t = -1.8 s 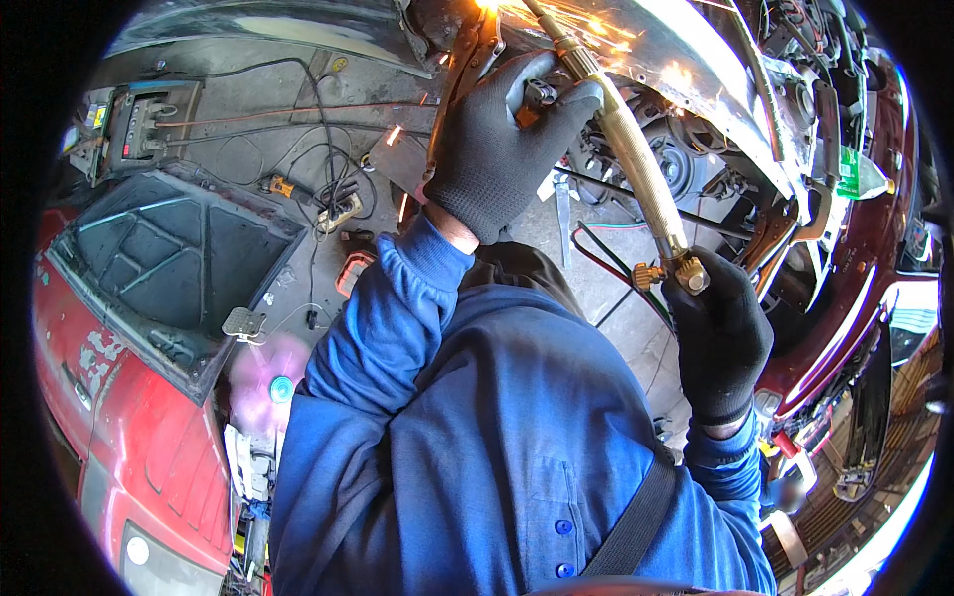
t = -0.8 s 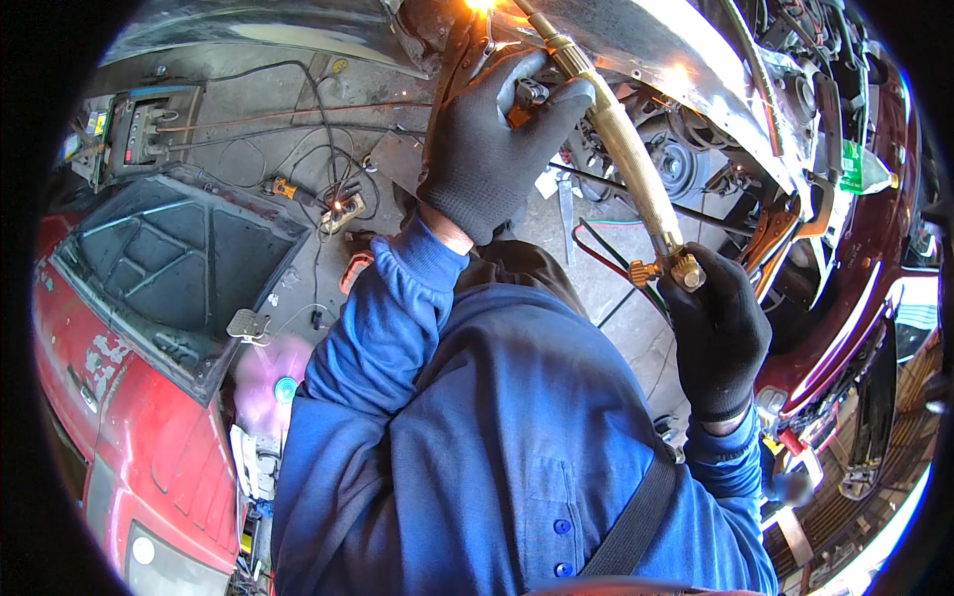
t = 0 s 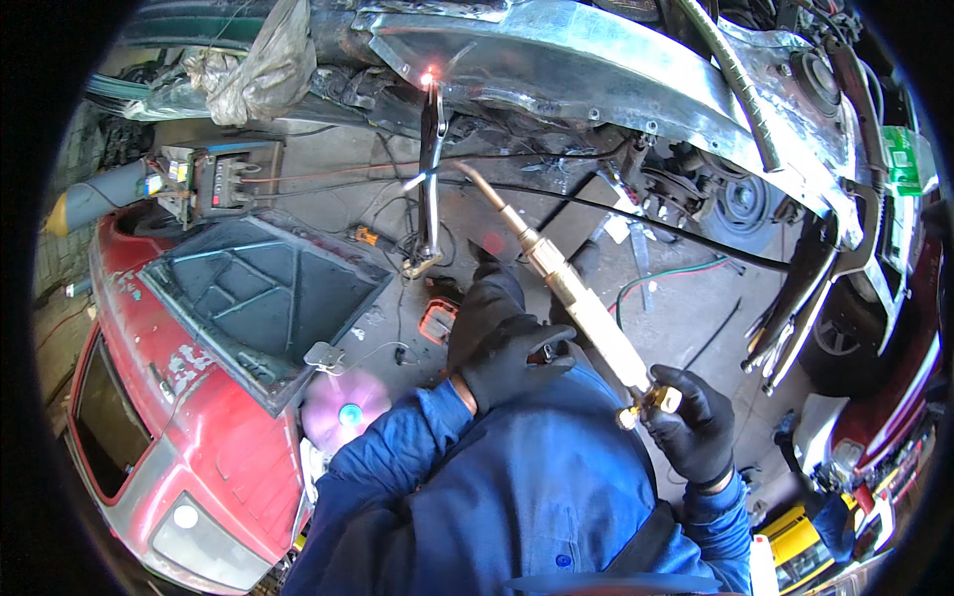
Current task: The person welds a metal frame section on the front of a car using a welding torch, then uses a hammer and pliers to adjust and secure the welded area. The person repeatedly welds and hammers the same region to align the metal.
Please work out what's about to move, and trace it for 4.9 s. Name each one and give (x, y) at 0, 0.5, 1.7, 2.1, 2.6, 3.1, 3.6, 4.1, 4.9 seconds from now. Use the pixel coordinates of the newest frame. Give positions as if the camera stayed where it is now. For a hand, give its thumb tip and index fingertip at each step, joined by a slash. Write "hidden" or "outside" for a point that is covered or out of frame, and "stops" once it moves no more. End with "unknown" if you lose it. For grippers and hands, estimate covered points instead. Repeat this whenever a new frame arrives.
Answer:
brass gas welding torch: (572, 294) (564, 282) (514, 233) (512, 227) stops
small dark lighter: (549, 355) (552, 338) (453, 244) (451, 237) stops
left hand: (566, 362)/(567, 329) (563, 349)/(564, 320) (492, 236)/(474, 186) (490, 226)/(472, 177) (490, 225)/(474, 177) (490, 225)/(474, 176) (488, 225)/(472, 179) (488, 222)/(477, 175) (489, 221)/(478, 173)
right hand: (643, 418)/(656, 375) (633, 403)/(643, 364) (547, 370)/(574, 321) (545, 364)/(570, 317) (542, 361)/(569, 315) stops

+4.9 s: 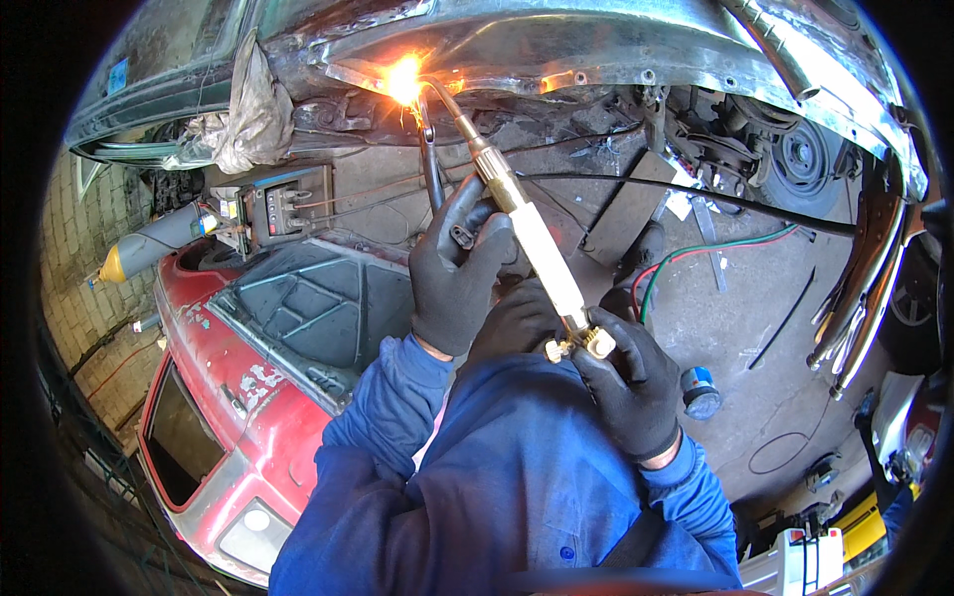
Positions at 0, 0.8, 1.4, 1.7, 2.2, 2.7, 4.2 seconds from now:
brass gas welding torch: (522, 218) (520, 217) (520, 216) (520, 216) (521, 216) (522, 216) (569, 296)
left hand: (500, 221)/(482, 171) (502, 221)/(482, 172) (502, 219)/(481, 170) (501, 220)/(484, 174) (502, 219)/(482, 170) (501, 221)/(484, 172) (607, 426)/(642, 410)
right hand: (573, 362)/(596, 313) (571, 363)/(594, 316) (575, 361)/(593, 315) (578, 358)/(594, 313) (573, 363)/(592, 316) (580, 360)/(594, 317) (646, 413)/(649, 374)

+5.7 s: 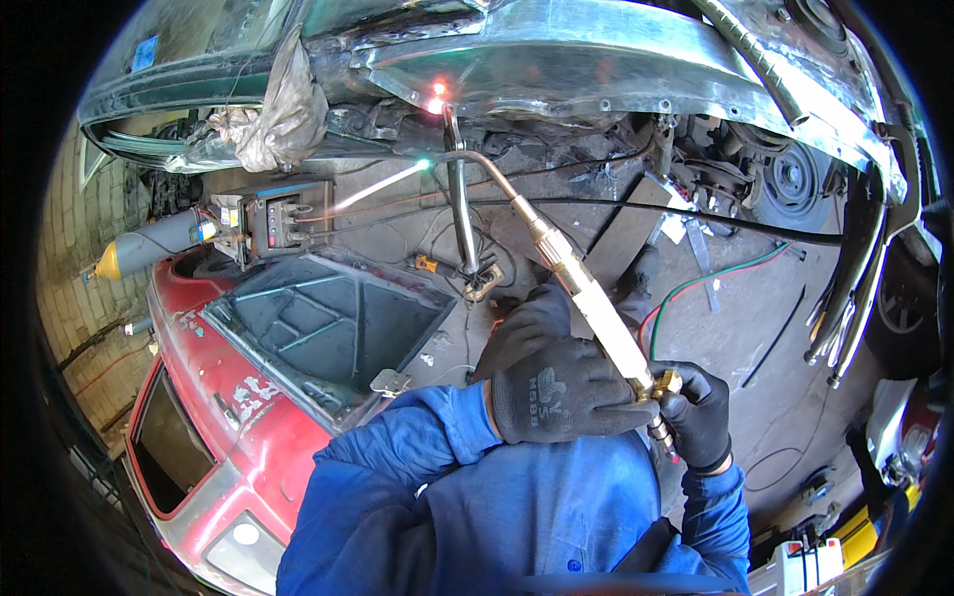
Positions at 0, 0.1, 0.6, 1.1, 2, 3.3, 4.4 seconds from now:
brass gas welding torch: (584, 292) (584, 292) (586, 274) (536, 265) (515, 250) stops
small dark lighter: hidden hidden (491, 289) (470, 228) (456, 217) stops
left hand: (613, 415)/(655, 406) (612, 414)/(654, 405) (541, 292)/(535, 252) (509, 229)/(517, 207) (491, 215)/(509, 202) stops
right hand: (655, 400)/(651, 371) (653, 399)/(650, 370) (640, 400)/(644, 368) (555, 408)/(582, 370) (537, 394)/(557, 354) stops

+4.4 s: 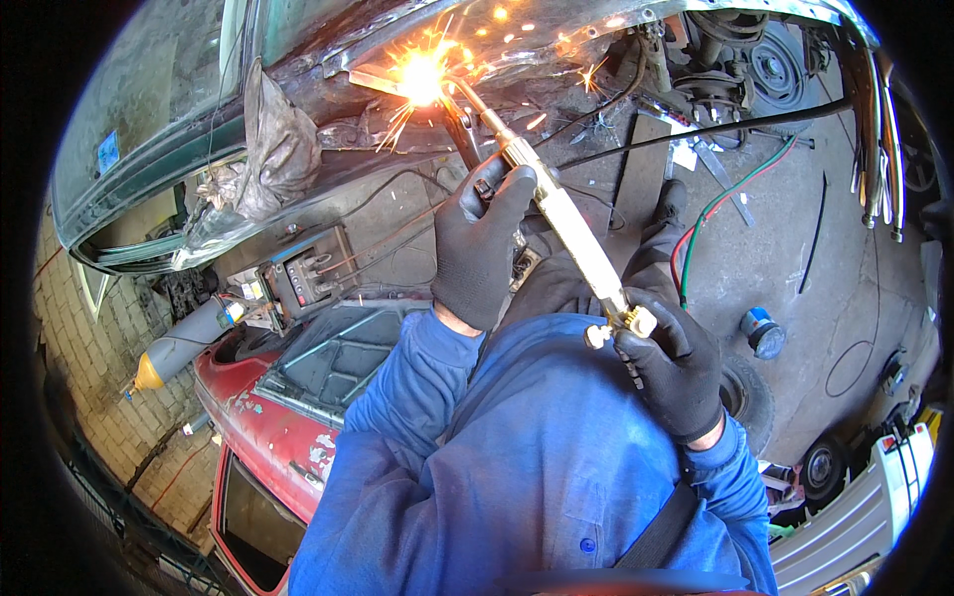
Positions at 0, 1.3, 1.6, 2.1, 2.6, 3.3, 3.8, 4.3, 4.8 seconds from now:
brass gas welding torch: (555, 203) (556, 203) (556, 202) (556, 201) (555, 199) (555, 199) (593, 205) (638, 280) (574, 281)
small dark lighter: (484, 189) (486, 190) (486, 187) (486, 187) (486, 186) (488, 185) (500, 202) (607, 329) (631, 319)
left hand: (521, 175)/(531, 159) (521, 173)/(532, 160) (524, 173)/(537, 161) (523, 173)/(537, 160) (526, 170)/(543, 166) (526, 172)/(540, 160) (544, 195)/(552, 168) (626, 344)/(632, 296) (639, 327)/(639, 297)
right hand: (619, 346)/(630, 297) (628, 341)/(632, 297) (628, 341)/(633, 296) (629, 340)/(634, 296) (619, 345)/(633, 297) (620, 345)/(634, 297) (652, 359)/(667, 315) (706, 423)/(722, 378) (646, 409)/(664, 351)

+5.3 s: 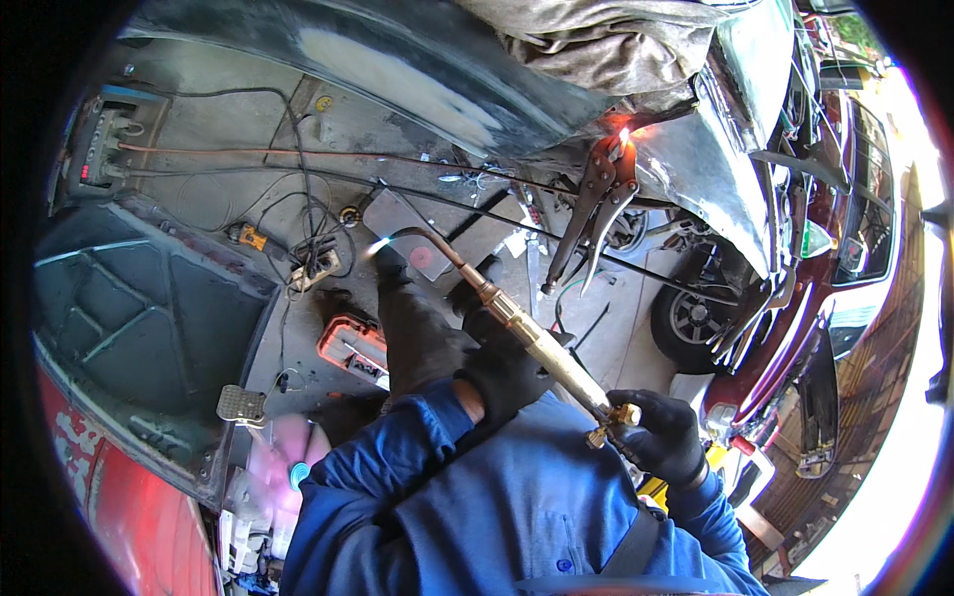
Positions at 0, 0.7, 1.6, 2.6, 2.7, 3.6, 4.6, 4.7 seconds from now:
brass gas welding torch: (534, 337) (514, 322) (608, 338) (622, 283) stops
small dark lighter: hidden hidden (550, 346) (603, 276) (604, 276) (606, 268) stops
left hand: (555, 371)/(561, 343) (541, 362)/(549, 335) (579, 334)/(561, 307) (628, 272)/(611, 236) (629, 272)/(612, 236) (631, 263)/(618, 227) stops
right hand: (607, 440)/(611, 399) (600, 418)/(601, 379) (650, 417)/(647, 383) (619, 388)/(634, 350) stops

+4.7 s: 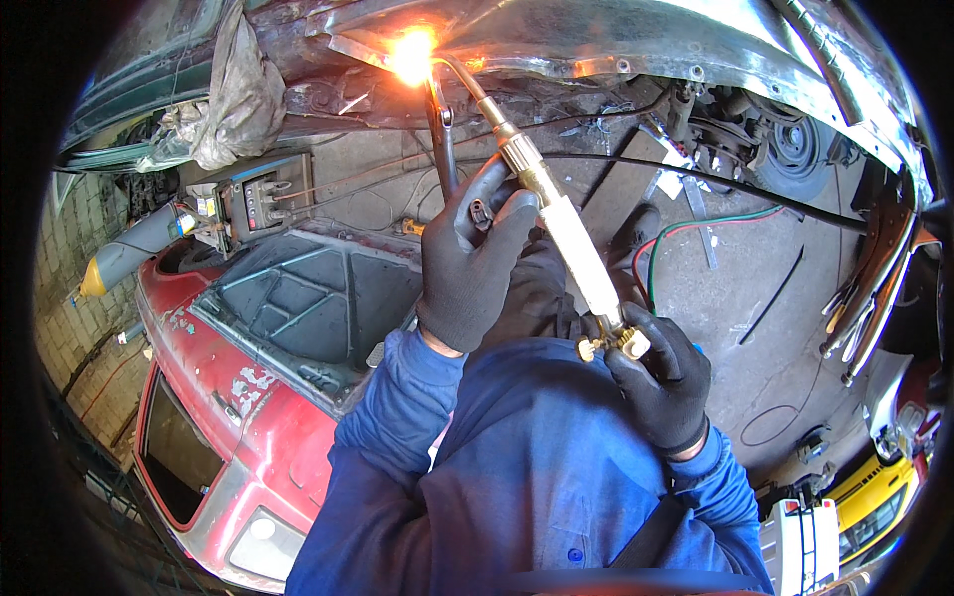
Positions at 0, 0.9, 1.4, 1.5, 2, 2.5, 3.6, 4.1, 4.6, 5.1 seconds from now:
brass gas welding torch: (556, 213) (556, 213) (555, 212) (555, 212) (556, 213) (586, 227) (616, 319) (629, 312) (635, 316) (561, 307)
small dark lighter: (480, 215) (480, 214) (480, 213) (480, 213) (480, 214) (490, 232) (542, 309) (517, 328) (530, 309) (498, 289)
left hand: (523, 199)/(515, 158) (525, 199)/(516, 151) (522, 196)/(514, 152) (524, 199)/(516, 158) (526, 198)/(519, 159) (537, 219)/(526, 166) (563, 315)/(555, 297) (532, 326)/(526, 313) (545, 311)/(537, 294) (504, 287)/(502, 278)
right hand: (604, 364)/(628, 309) (605, 363)/(629, 307) (603, 362)/(627, 308) (604, 361)/(626, 306) (604, 361)/(627, 308) (625, 374)/(647, 327) (690, 436)/(699, 374) (709, 427)/(711, 366) (706, 432)/(706, 376) (630, 437)/(643, 375)

